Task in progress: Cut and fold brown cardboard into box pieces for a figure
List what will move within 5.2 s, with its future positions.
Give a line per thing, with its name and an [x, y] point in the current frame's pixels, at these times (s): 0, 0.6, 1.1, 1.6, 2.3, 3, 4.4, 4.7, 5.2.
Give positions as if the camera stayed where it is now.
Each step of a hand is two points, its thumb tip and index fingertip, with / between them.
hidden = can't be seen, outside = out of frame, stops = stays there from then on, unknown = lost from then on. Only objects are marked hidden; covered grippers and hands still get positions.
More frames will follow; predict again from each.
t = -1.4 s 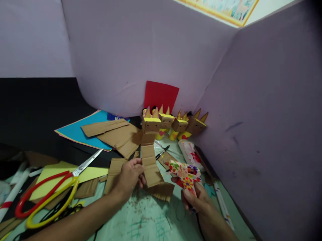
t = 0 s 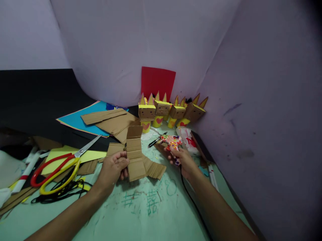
creased brown cardboard strip: [134, 154] [132, 154] [132, 158] [140, 175] [144, 165] [145, 154] [147, 161] stops
creased brown cardboard strip: [152, 169] [152, 169] [147, 171] [144, 186] stops
left hand: [132, 159]/[131, 156] [129, 156]/[127, 152] [128, 159]/[128, 154] [129, 171]/[138, 163] [138, 168]/[136, 158] [135, 165]/[134, 156] [138, 169]/[140, 162] [138, 170]/[140, 163] [136, 172]/[141, 159]
right hand: [168, 148]/[167, 150] [152, 167]/[157, 160] [149, 172]/[147, 163] [145, 173]/[138, 173] [150, 187]/[142, 169] [147, 167]/[142, 165] [150, 163]/[148, 168] [152, 164]/[150, 167] [154, 163]/[154, 167]

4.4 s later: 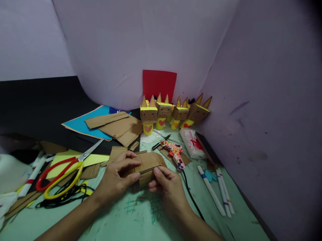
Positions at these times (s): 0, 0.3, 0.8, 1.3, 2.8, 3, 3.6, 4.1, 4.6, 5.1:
creased brown cardboard strip: [149, 165] [149, 164] [149, 164] [150, 161] [148, 159] [146, 162] [153, 171] [153, 169] [148, 163] [147, 165]
left hand: [140, 173]/[142, 166] [139, 174]/[143, 166] [138, 177]/[143, 162] [135, 172]/[142, 155] [137, 171]/[138, 152] [138, 173]/[139, 153] [139, 183]/[148, 162] [140, 179]/[147, 158] [138, 172]/[144, 154] [135, 175]/[142, 155]
right hand: [153, 167]/[150, 172] [154, 167]/[152, 171] [156, 166]/[157, 171] [153, 167]/[153, 172] [159, 170]/[157, 153] [158, 169]/[154, 158] [154, 169]/[161, 154] [154, 171]/[160, 152] [154, 175]/[157, 150] [158, 178]/[153, 152]

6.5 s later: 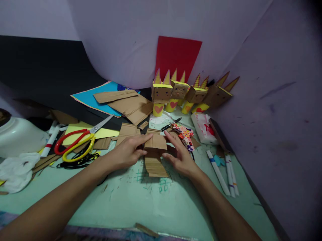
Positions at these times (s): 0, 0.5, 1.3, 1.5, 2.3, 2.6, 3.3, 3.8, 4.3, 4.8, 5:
creased brown cardboard strip: [156, 164] [156, 164] [156, 164] [156, 164] [156, 156] stops
left hand: [145, 151]/[153, 134] [144, 150]/[154, 134] [144, 155]/[154, 136] [141, 170]/[154, 141] [152, 157]/[155, 139] [153, 154]/[155, 140] [150, 149]/[154, 137] [150, 156]/[154, 135] [145, 161]/[148, 133] [149, 157]/[149, 133] [150, 151]/[149, 131]
right hand: [163, 153]/[163, 133] [164, 152]/[162, 143] [164, 154]/[165, 149] [169, 165]/[166, 152] [159, 158]/[166, 150] [160, 154]/[166, 150] [162, 149]/[165, 150] [162, 149]/[166, 150] [162, 149]/[166, 151] [162, 148]/[163, 143] [162, 149]/[164, 140]

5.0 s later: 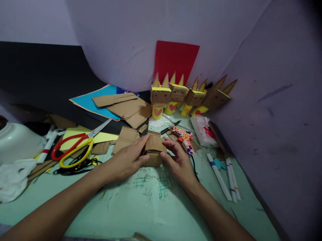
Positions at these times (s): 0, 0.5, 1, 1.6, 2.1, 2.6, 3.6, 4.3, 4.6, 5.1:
creased brown cardboard strip: [155, 144] [155, 144] [154, 145] [133, 126] [148, 148] [151, 155] [154, 170] [156, 168] [155, 171] [161, 178]
creased brown cardboard strip: [153, 159] [153, 159] [153, 159] [157, 167] [157, 167] [157, 167] [157, 176] [154, 166] [153, 170] [158, 175]
left hand: [149, 155]/[148, 135] [148, 156]/[149, 135] [149, 154]/[148, 135] [131, 127]/[139, 128] [143, 153]/[150, 153] [149, 153]/[153, 158] [155, 169]/[157, 166] [160, 191]/[164, 181] [160, 187]/[161, 176] [163, 187]/[162, 182]
right hand: [162, 153]/[163, 144] [162, 153]/[163, 144] [157, 160]/[160, 144] [166, 147]/[168, 141] [157, 142]/[161, 131] [154, 142]/[153, 138] [166, 139]/[161, 139] [171, 136]/[164, 138] [163, 140]/[160, 140] [169, 140]/[163, 138]

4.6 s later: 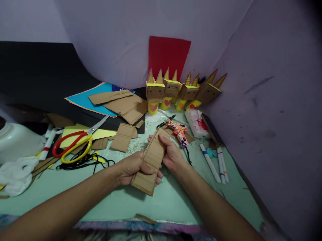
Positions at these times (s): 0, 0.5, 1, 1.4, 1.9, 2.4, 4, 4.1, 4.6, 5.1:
creased brown cardboard strip: [152, 161] [157, 165] [152, 179] [150, 165] [158, 183] [150, 139] [151, 139] [141, 155] [153, 154] [151, 150]
creased brown cardboard strip: [150, 161] [155, 164] [154, 180] [152, 166] [160, 183] [151, 142] [153, 138] [142, 153] [153, 152] [152, 149]
left hand: [156, 173]/[158, 165] [158, 173]/[158, 169] [151, 153]/[147, 159] [135, 134]/[128, 138] [141, 162]/[140, 169] [138, 137]/[138, 141] [131, 151]/[119, 157] [123, 160]/[111, 167] [141, 136]/[140, 124] [149, 132]/[150, 139]
right hand: [158, 133]/[156, 133] [163, 131]/[157, 131] [137, 164]/[138, 172] [143, 166]/[138, 163] [147, 180]/[146, 184] [149, 151]/[140, 140] [145, 172]/[140, 148] [155, 177]/[157, 143] [149, 151]/[148, 154] [149, 143]/[145, 138]

